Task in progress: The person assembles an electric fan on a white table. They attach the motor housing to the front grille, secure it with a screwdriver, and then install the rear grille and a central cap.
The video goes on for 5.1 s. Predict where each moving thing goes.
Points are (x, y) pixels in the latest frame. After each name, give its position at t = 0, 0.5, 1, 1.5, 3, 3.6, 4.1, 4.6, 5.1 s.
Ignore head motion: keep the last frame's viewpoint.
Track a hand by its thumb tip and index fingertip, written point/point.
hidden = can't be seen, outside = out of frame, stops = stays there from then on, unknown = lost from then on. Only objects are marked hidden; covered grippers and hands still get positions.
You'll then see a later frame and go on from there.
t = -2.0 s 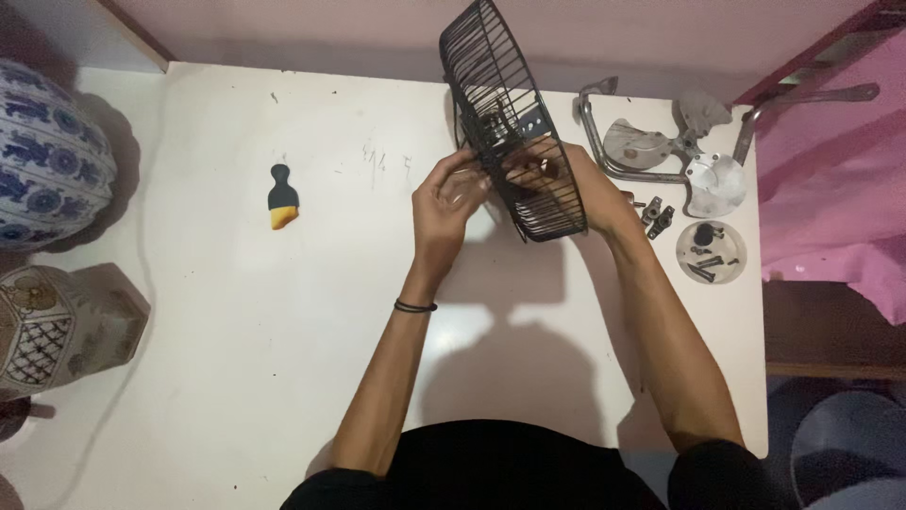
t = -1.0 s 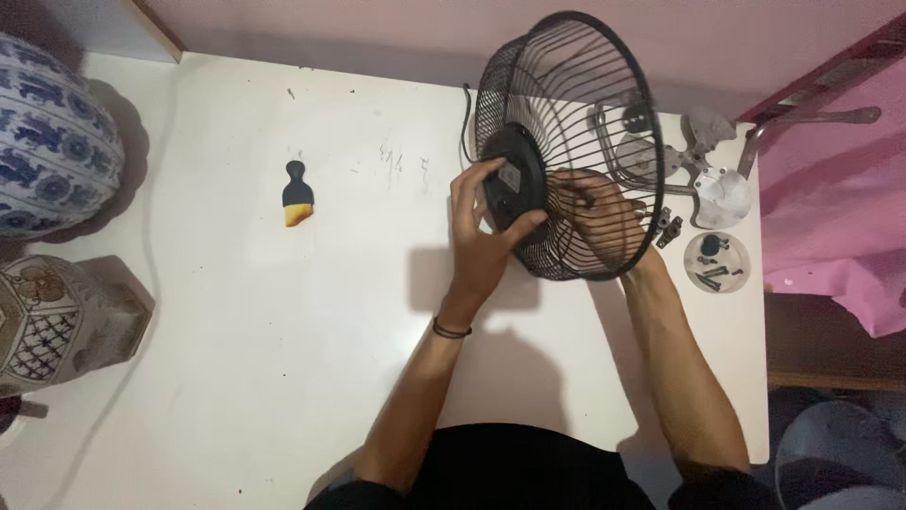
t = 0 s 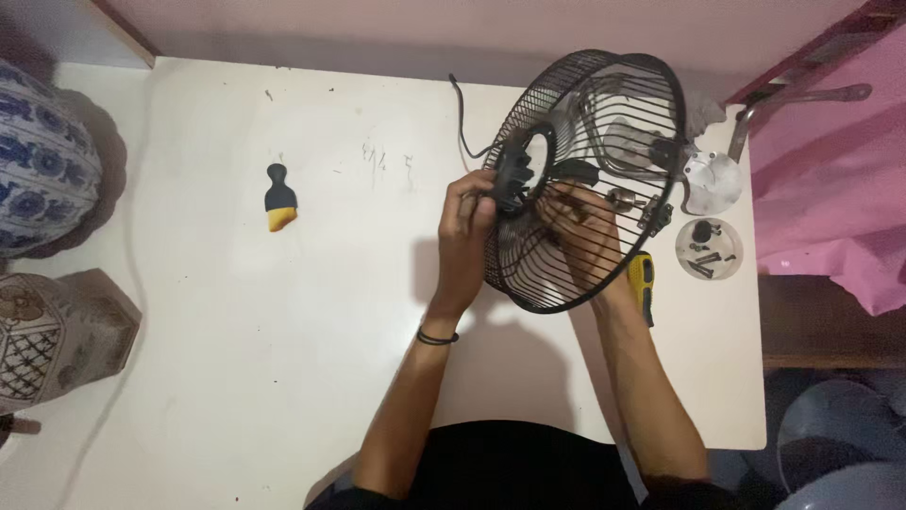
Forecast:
black wire fan grille: (580, 180) (504, 170) (523, 169) (569, 172) (581, 191) stops
round black motor housing with cord: (510, 184) (471, 194) (483, 184) (475, 201) (481, 208) (477, 205) (474, 197) (474, 201) (479, 207)
left hand: (488, 195)/(492, 183) (447, 209)/(465, 187) (477, 208)/(471, 178) (453, 222)/(454, 176) (453, 232)/(474, 201) (434, 216)/(463, 183) (423, 203)/(469, 185) (422, 205)/(468, 187) (436, 216)/(470, 194)
right hand: (561, 201)/(558, 187) (525, 194)/(500, 190) (505, 214)/(498, 201) (569, 203)/(541, 199) (574, 212)/(537, 207) (572, 209)/(546, 197) (571, 212)/(538, 200) (564, 213)/(544, 203) (571, 208)/(545, 206)

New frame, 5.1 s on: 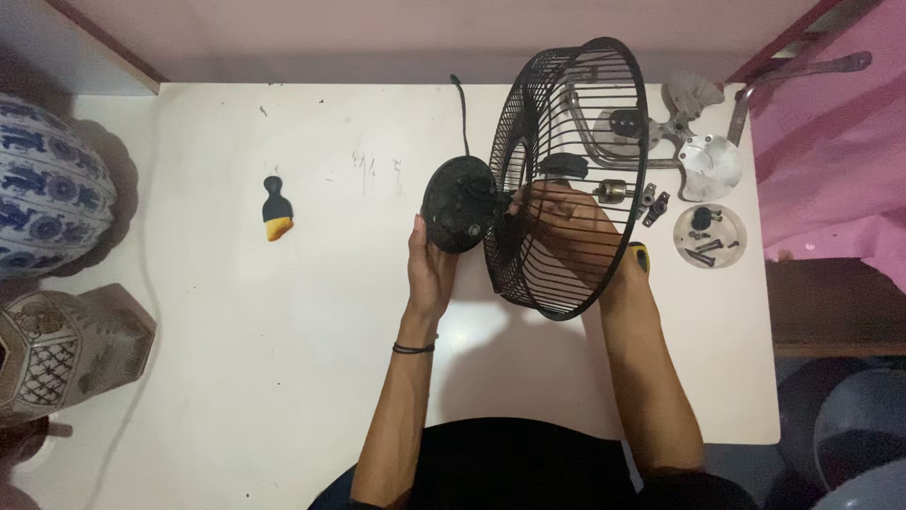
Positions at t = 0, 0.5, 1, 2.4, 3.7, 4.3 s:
round black motor housing with cord: (462, 204) (488, 208) (494, 204) (501, 192) stops
left hand: (417, 217)/(455, 192) (462, 233)/(476, 190) (474, 230)/(464, 176) (487, 220)/(459, 163) (492, 239)/(475, 136) (496, 234)/(479, 127)
right hand: (553, 199)/(528, 198) (535, 216)/(521, 199) (538, 209)/(530, 191) (549, 202)/(539, 189) (544, 210)/(536, 179) (539, 214)/(534, 180)

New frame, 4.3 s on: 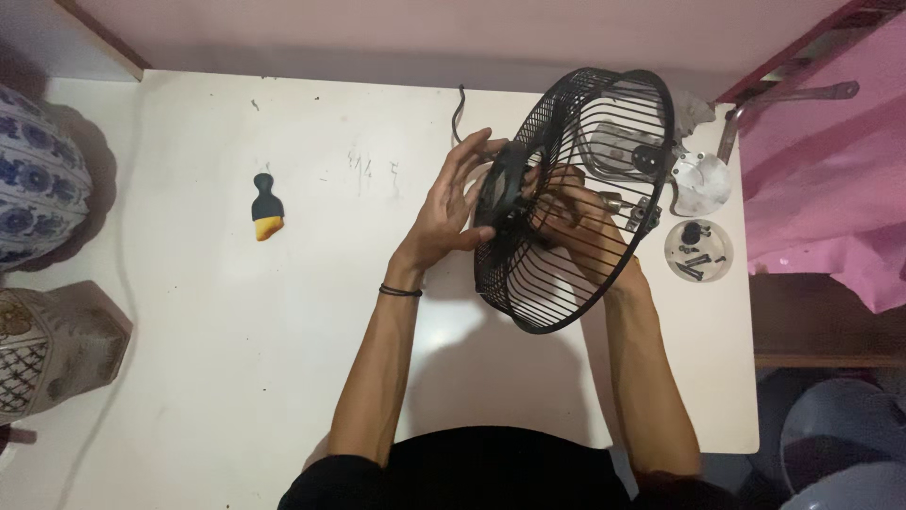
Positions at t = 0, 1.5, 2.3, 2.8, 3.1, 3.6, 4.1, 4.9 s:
round black motor housing with cord: (504, 195) (519, 181) (522, 178) (515, 182) (509, 183) stops
left hand: (500, 241)/(486, 132) (510, 239)/(506, 129) (516, 238)/(514, 132) (507, 235)/(509, 132) (512, 215)/(520, 140) (503, 215)/(510, 133) (491, 201)/(506, 131) (506, 232)/(522, 158)
right hand: (542, 222)/(538, 188) (561, 214)/(561, 173) (559, 208)/(561, 171) (545, 210)/(550, 176) (536, 213)/(537, 183) (529, 213)/(530, 186) (530, 213)/(531, 185) (539, 214)/(543, 185)

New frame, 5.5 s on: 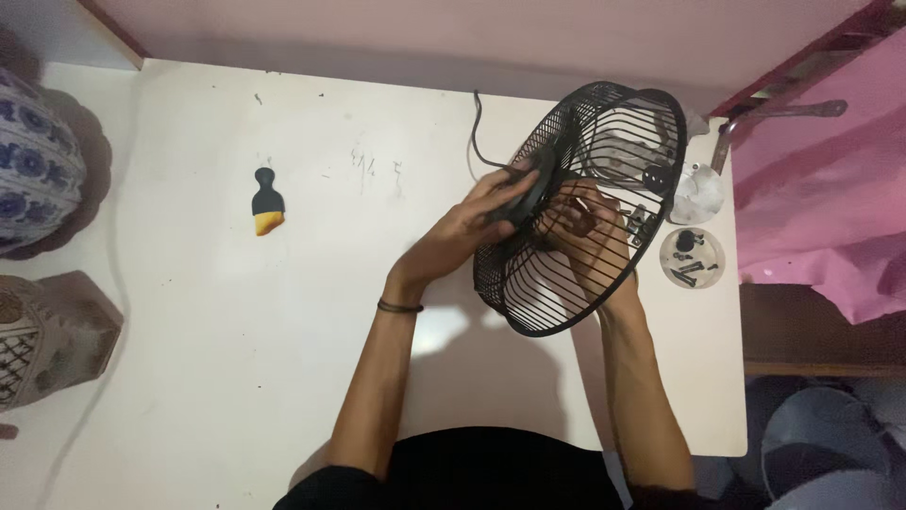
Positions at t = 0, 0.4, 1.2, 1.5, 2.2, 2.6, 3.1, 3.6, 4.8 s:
black wire fan grille: (579, 207) (557, 202) (506, 183) (505, 186) (515, 185) (513, 184) (502, 185) stops
round black motor housing with cord: (525, 193) (511, 199) (484, 184) (484, 182) (492, 178) (489, 181) (481, 184) stops
yellow and black screwdriver: (623, 285) (623, 285) (623, 285) (623, 285) (644, 332) (659, 338) (645, 305) (588, 243) (592, 244)
left hand: (515, 232)/(535, 182) (507, 279)/(498, 188) (521, 285)/(469, 190) (509, 287)/(462, 199) (512, 281)/(472, 198) (507, 273)/(467, 193) (495, 269)/(455, 196) stops
right hand: (546, 226)/(557, 193) (516, 228)/(534, 194) (483, 215)/(491, 198) (481, 219)/(484, 198) (631, 309)/(605, 293) (656, 336)/(628, 314) (641, 320)/(637, 285) (570, 268)/(578, 224) (570, 267)/(576, 225)

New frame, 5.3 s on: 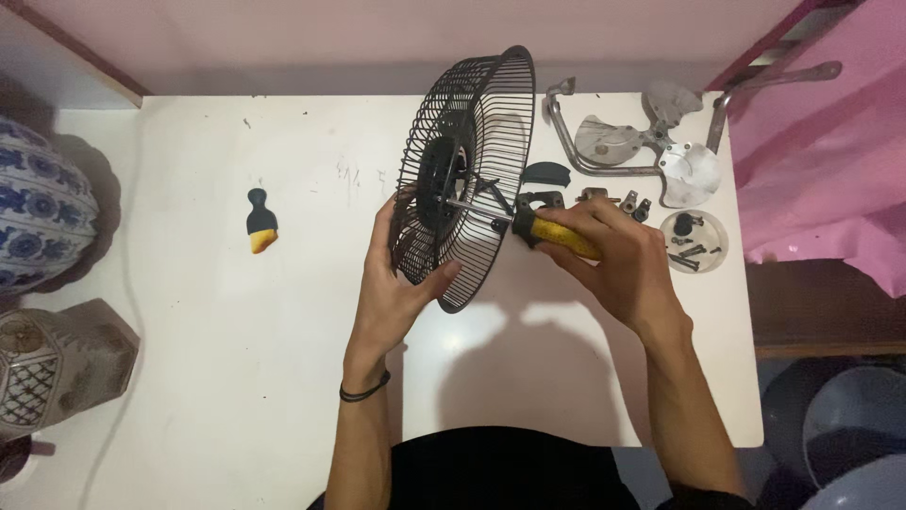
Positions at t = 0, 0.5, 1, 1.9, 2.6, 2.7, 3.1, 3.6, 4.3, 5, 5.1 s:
right hand: (545, 254)/(543, 212) (545, 254)/(548, 213) (537, 259)/(539, 221) (543, 263)/(564, 209) (561, 270)/(576, 220) (567, 260)/(579, 216) (567, 262)/(590, 219) (577, 262)/(599, 219) (586, 240)/(595, 211) (576, 242)/(597, 205) (576, 252)/(602, 214)

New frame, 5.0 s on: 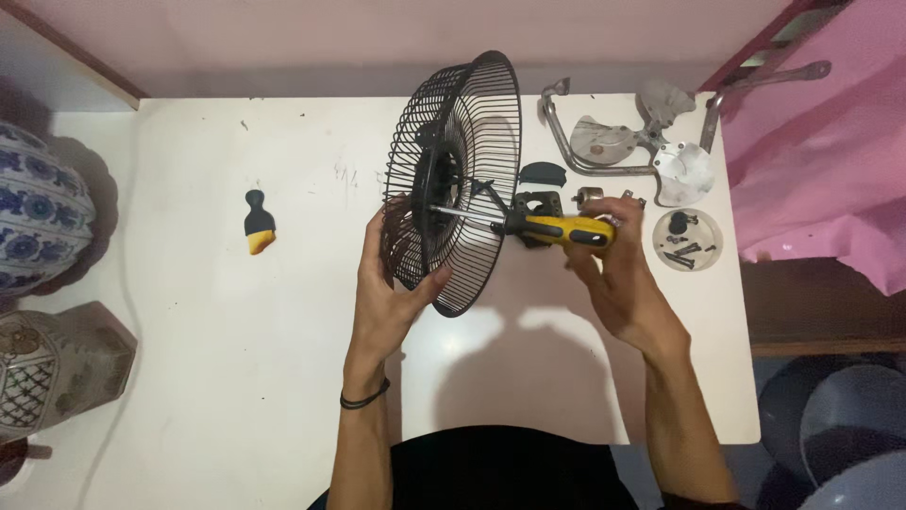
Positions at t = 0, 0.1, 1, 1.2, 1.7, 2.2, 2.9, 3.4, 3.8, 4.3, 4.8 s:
right hand: (571, 242)/(591, 205) (571, 251)/(596, 213) (571, 259)/(597, 217) (576, 245)/(594, 209) (573, 238)/(590, 208) (565, 240)/(586, 205) (565, 240)/(594, 208) (567, 223)/(588, 203) (559, 235)/(589, 201) (562, 235)/(587, 199) (555, 244)/(576, 201)

